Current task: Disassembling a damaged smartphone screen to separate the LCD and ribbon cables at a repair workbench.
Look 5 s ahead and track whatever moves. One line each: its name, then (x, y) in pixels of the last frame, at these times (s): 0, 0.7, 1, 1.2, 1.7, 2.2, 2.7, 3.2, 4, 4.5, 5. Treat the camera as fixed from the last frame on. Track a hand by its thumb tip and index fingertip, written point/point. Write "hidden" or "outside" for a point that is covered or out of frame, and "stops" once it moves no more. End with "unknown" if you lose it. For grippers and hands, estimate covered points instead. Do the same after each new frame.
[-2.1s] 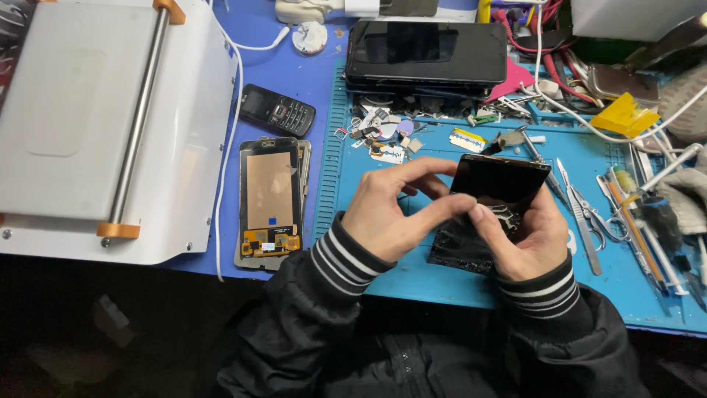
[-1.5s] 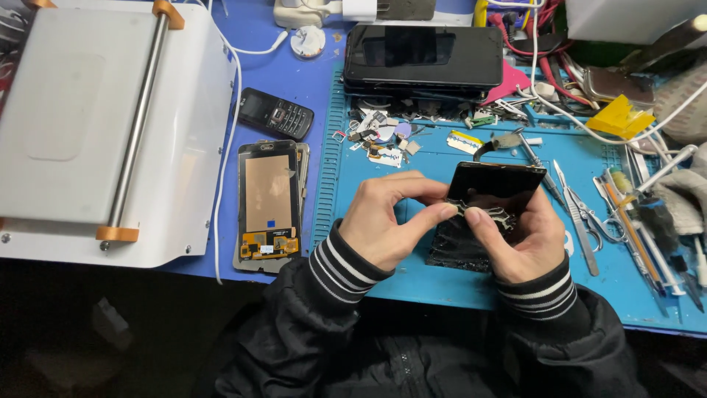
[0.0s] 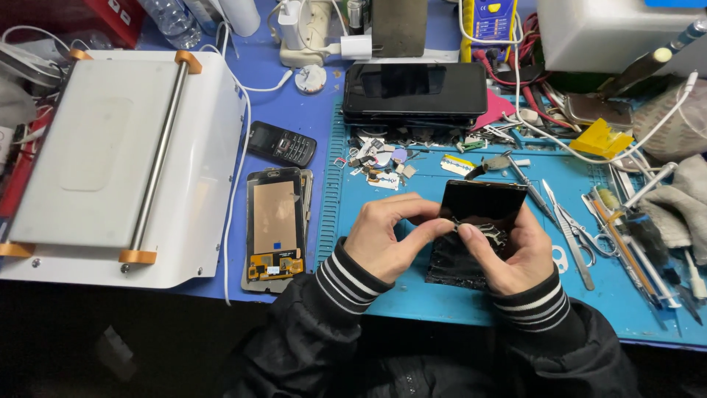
left hand: (451, 222)/(447, 227) (442, 231)/(442, 221) (446, 212)/(440, 229) (443, 221)/(443, 230) (447, 215)/(445, 213) (438, 230)/(442, 218) (438, 238)/(438, 225) stops
right hand: (464, 230)/(477, 205) (462, 233)/(477, 208) (461, 233)/(477, 207) (462, 233)/(478, 207) (460, 235)/(477, 209) (484, 230)/(484, 195) (461, 224)/(482, 189) (477, 213)/(485, 194) (459, 226)/(482, 197) (460, 223)/(480, 196) (467, 241)/(485, 193)

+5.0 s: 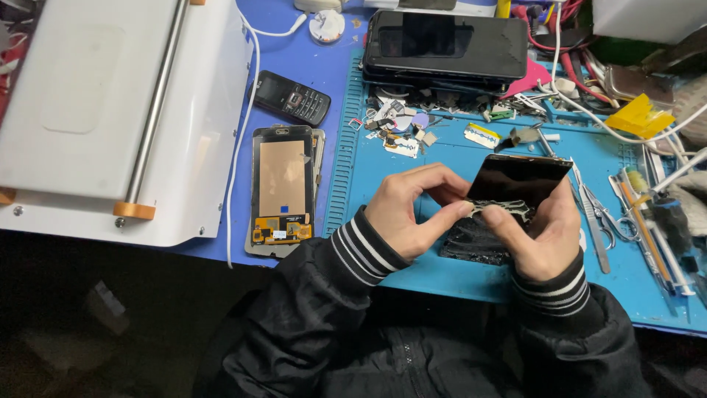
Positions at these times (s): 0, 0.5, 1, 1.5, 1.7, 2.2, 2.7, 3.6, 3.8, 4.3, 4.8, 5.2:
right hand: (491, 215)/(516, 165) (478, 211)/(511, 167) (481, 205)/(511, 165) (496, 206)/(514, 173) (483, 209)/(512, 170) (486, 203)/(510, 171) (494, 228)/(510, 174) (502, 207)/(513, 178) (501, 209)/(509, 183) (509, 206)/(513, 191) (507, 223)/(506, 200) (514, 211)/(518, 189)

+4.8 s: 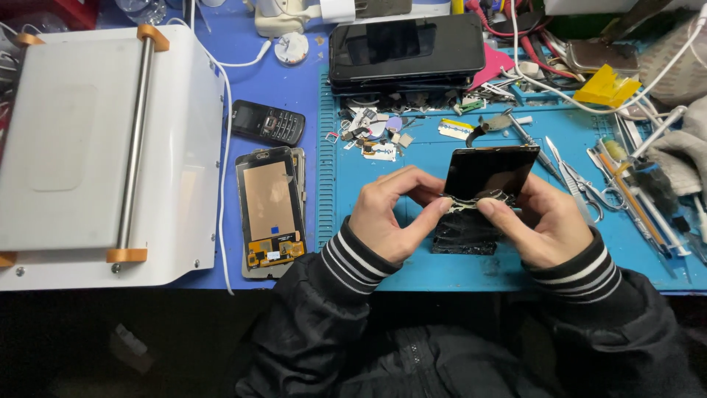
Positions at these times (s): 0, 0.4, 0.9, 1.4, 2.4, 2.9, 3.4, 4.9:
right hand: (487, 211)/(484, 189) (491, 199)/(493, 177) (494, 191)/(494, 174) (495, 214)/(494, 184) (499, 195)/(510, 200) (503, 219)/(506, 197) (506, 208)/(516, 202) (509, 207)/(511, 204)

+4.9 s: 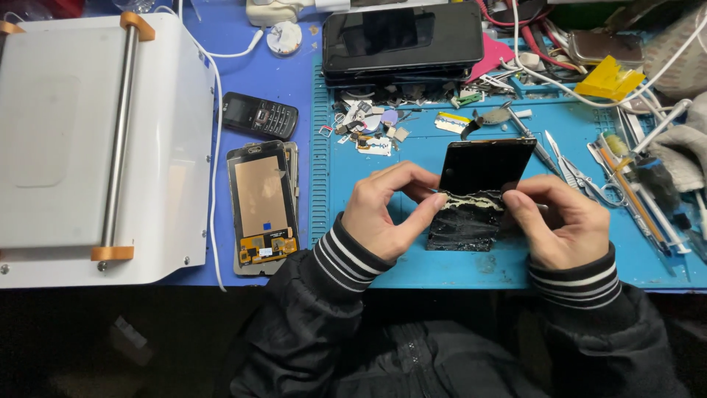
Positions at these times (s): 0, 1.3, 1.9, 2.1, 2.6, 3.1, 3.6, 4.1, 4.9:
right hand: (509, 201)/(511, 198) (513, 190)/(508, 198) (505, 215)/(507, 193) (508, 192)/(501, 197) (510, 214)/(509, 196) (509, 210)/(509, 195) (515, 189)/(513, 188) (515, 223)/(516, 194) (531, 197)/(513, 194)

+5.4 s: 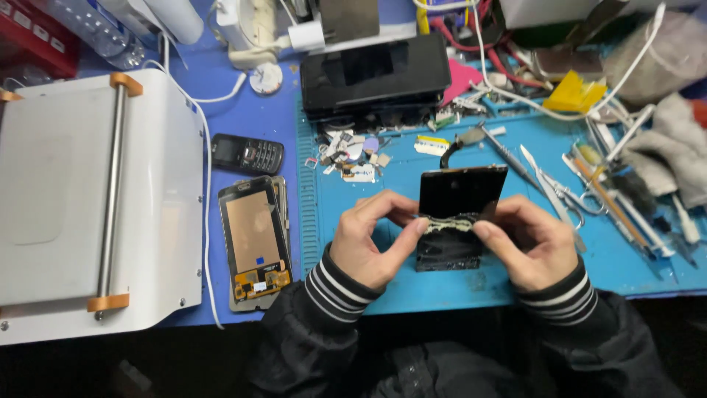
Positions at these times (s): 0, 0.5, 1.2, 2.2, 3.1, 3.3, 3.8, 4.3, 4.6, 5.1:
right hand: (480, 234)/(484, 221) (477, 225)/(474, 216) (478, 225)/(474, 217) (476, 235)/(474, 219) (482, 252)/(474, 215) (484, 225)/(483, 231) (487, 252)/(479, 223) (484, 238)/(486, 226) (499, 227)/(494, 229) (485, 251)/(483, 230)

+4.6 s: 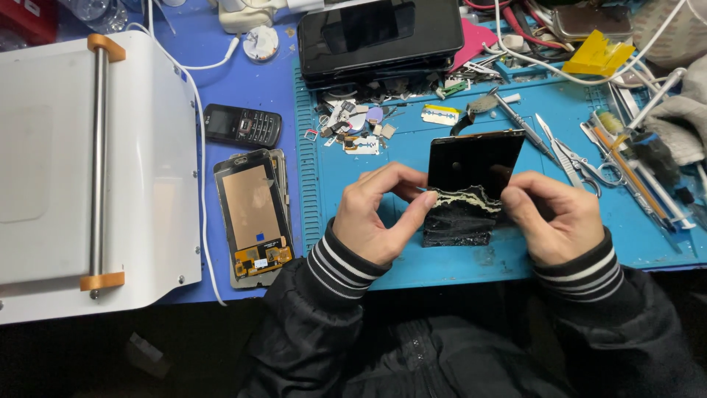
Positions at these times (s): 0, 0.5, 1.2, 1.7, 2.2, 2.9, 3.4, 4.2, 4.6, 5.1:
right hand: (508, 196)/(502, 199) (493, 222)/(491, 200) (499, 225)/(497, 204) (496, 208)/(498, 195) (483, 192)/(478, 167) (482, 194)/(479, 170) (483, 210)/(479, 165) (495, 192)/(486, 167) (473, 212)/(474, 177) (478, 204)/(476, 182)

